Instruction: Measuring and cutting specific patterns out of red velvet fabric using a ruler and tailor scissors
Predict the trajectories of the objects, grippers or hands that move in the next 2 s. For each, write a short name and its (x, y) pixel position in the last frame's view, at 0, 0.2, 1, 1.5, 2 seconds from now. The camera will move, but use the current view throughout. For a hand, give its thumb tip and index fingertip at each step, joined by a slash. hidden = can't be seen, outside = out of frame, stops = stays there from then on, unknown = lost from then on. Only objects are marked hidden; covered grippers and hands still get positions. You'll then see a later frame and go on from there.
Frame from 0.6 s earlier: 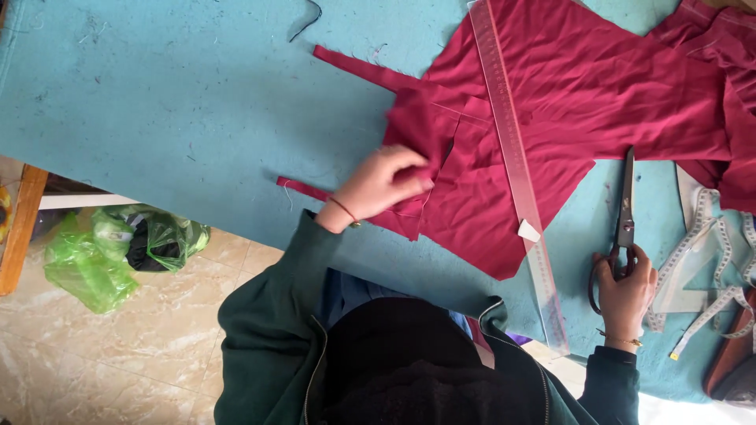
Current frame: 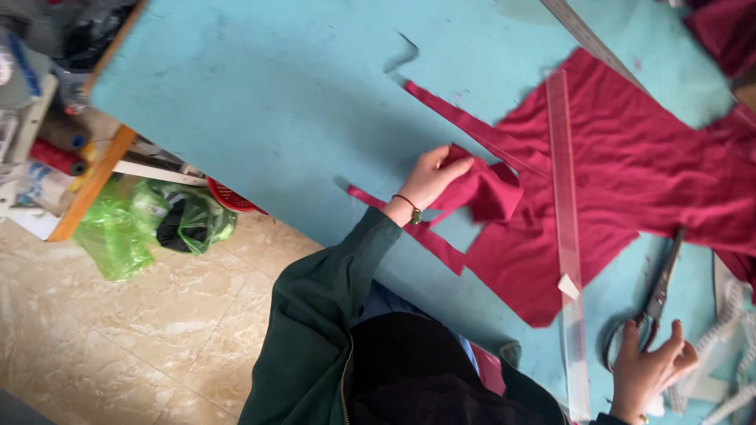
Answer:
cut-out red fabric piece: (482, 189) (397, 109) outside hidden hidden
narrow red fabric strip: (419, 234) (419, 234) (419, 234) (428, 223) (511, 161)
left hand: (468, 160)/(464, 165) (371, 80)/(374, 74) outside (380, 225)/(404, 201) (507, 158)/(502, 150)
right hand: (627, 325)/(677, 322) (579, 287)/(624, 280) (437, 240)/(467, 226) (546, 298)/(573, 295) (552, 294)/(576, 306)

